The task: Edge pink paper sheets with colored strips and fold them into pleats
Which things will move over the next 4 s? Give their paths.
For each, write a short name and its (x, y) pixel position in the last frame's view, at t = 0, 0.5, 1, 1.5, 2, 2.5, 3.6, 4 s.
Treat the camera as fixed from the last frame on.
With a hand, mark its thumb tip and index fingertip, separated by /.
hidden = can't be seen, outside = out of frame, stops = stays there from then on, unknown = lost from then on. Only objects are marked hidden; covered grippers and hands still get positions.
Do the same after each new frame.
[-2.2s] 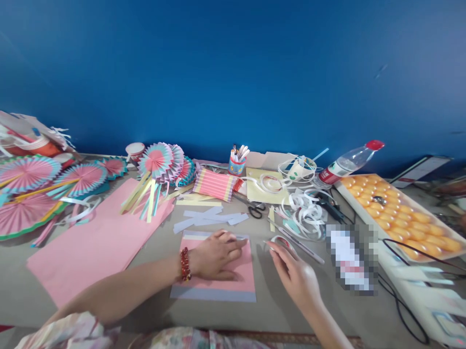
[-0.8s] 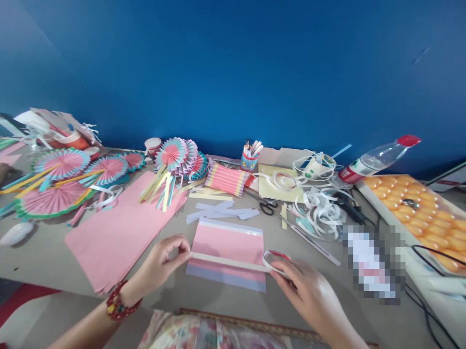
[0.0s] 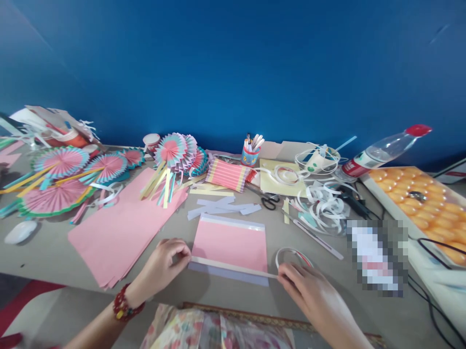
left hand: (188, 254)/(186, 263) (188, 255)/(187, 263) (186, 256)/(187, 263) (187, 257)/(188, 263) (187, 257)/(188, 263) (188, 257)/(188, 263) (201, 275)/(218, 263) (254, 290)/(261, 285)
right hand: (284, 274)/(284, 280) (276, 272)/(282, 280) (275, 271)/(279, 277) (275, 275)/(278, 277) (276, 276)/(277, 275) (275, 275)/(274, 273) (275, 275)/(275, 274) (277, 278)/(274, 274)

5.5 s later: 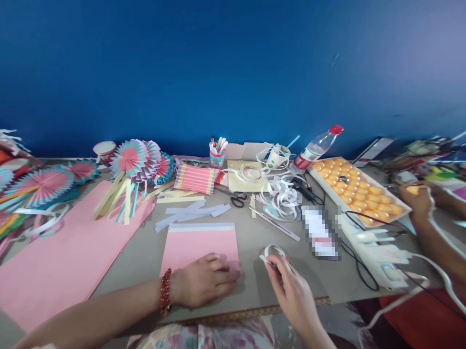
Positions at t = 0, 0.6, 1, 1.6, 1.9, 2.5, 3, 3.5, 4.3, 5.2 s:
pink paper sheet with lavender edges: (200, 249) (200, 249) (200, 249) (200, 249) (200, 249) (206, 252) (220, 241) (221, 239) (202, 246) (198, 248)
roll of double-sided tape: (274, 257) (283, 236) (284, 241) stops
white tape backing strip: hidden (206, 297) (206, 297) (206, 297) (206, 297) (191, 313) hidden hidden hidden hidden
left hand: (226, 293)/(237, 286) (214, 259)/(228, 255) (198, 262)/(205, 229) (173, 263)/(175, 234) (175, 271)/(169, 234) (176, 235)/(175, 225) (200, 202)/(194, 211) (202, 209)/(196, 216) (193, 219)/(193, 225) (188, 225)/(186, 232)
right hand: (273, 267)/(268, 263) (275, 248)/(268, 237) (225, 248)/(217, 227) (211, 256)/(210, 226) (214, 259)/(213, 228) (220, 243)/(214, 222) (214, 207)/(199, 197) (220, 205)/(211, 206) (206, 217)/(200, 221) (207, 222)/(200, 212)

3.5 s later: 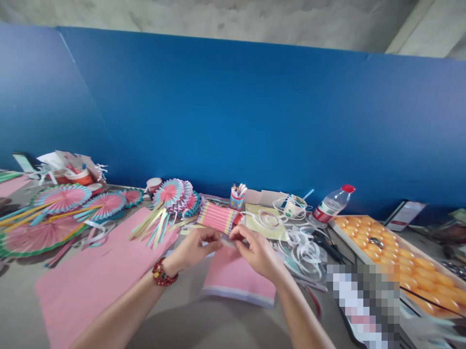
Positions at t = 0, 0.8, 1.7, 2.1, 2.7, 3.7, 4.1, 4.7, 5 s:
pink paper sheet with lavender edges: (239, 274) (224, 275) (222, 273) (224, 271) (241, 215) (231, 226) (238, 231) (204, 241) (211, 247)
left hand: (224, 241)/(217, 248) (217, 249)/(216, 254) (215, 250)/(211, 257) (210, 234)/(210, 242) (218, 255)/(221, 235) (219, 246)/(223, 255) (223, 255)/(223, 259) (223, 257)/(221, 262) (225, 258)/(222, 264)
right hand: (239, 241)/(232, 241) (228, 248)/(223, 251) (228, 253)/(224, 243) (236, 251)/(228, 239) (261, 219)/(263, 217) (225, 237)/(225, 247) (233, 240)/(232, 249) (234, 260)/(226, 256) (235, 261)/(226, 258)

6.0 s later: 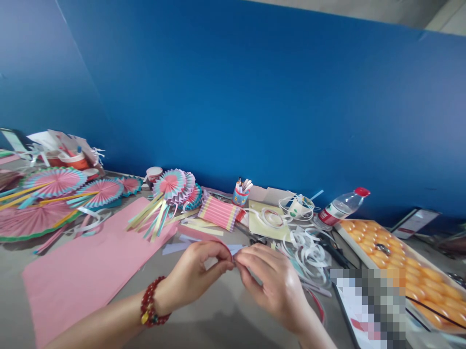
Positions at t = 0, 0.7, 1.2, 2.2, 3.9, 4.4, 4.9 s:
pink paper sheet with lavender edges: (208, 238) (209, 239) (205, 236) (207, 237) (213, 326) (216, 322) (216, 322)
left hand: (231, 261)/(230, 269) (231, 264)/(231, 271) (234, 264)/(233, 269) (231, 271)/(233, 271) outside (163, 338)/outside (192, 293)/(197, 266)
right hand: (243, 262)/(234, 263) (245, 265)/(236, 266) (244, 264)/(234, 265) (242, 267)/(233, 266) (316, 244)/(317, 247) (255, 267)/(248, 260) (215, 305)/(212, 268)

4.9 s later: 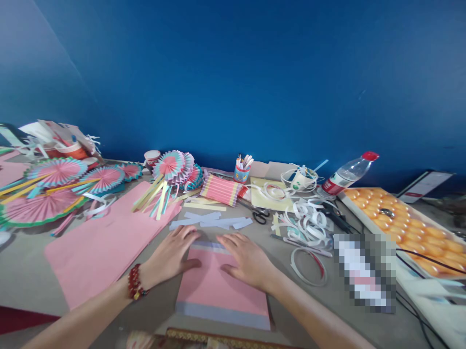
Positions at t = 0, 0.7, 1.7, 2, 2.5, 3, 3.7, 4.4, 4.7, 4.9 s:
pink paper sheet with lavender edges: (222, 282) (222, 283) (231, 279) (231, 273) (232, 272) (240, 276) (234, 274) (236, 275) stops
white tape backing strip: (211, 249) (213, 249) (219, 246) (227, 243) (229, 243) (223, 238) (218, 242) stops
left hand: (200, 260)/(203, 237) (208, 257)/(204, 242) (213, 244)/(208, 245) (210, 240)/(205, 244) (212, 241)/(208, 244) (210, 236)/(204, 244) (209, 242)/(208, 249) (209, 244)/(211, 251) stops
right hand: (222, 269)/(217, 239) (222, 269)/(216, 239) (222, 246)/(219, 245) (240, 244)/(245, 245) (248, 245)/(241, 228) (233, 235)/(225, 229) (215, 241)/(213, 242) (216, 241)/(216, 247) stops

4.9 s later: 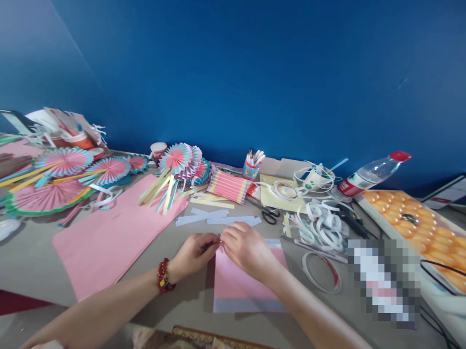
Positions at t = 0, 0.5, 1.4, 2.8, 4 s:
pink paper sheet with lavender edges: (246, 278) (247, 278) (248, 278) (239, 271) (227, 276)
white tape backing strip: (226, 243) (226, 243) (226, 243) (382, 233) hidden
left hand: (218, 244)/(218, 252) (217, 245)/(218, 253) (216, 245)/(217, 252) (210, 234)/(204, 244) (219, 207)/(221, 205)
right hand: (224, 242)/(226, 247) (224, 243)/(226, 248) (224, 244)/(226, 247) (410, 230)/(405, 229) (280, 235)/(269, 231)

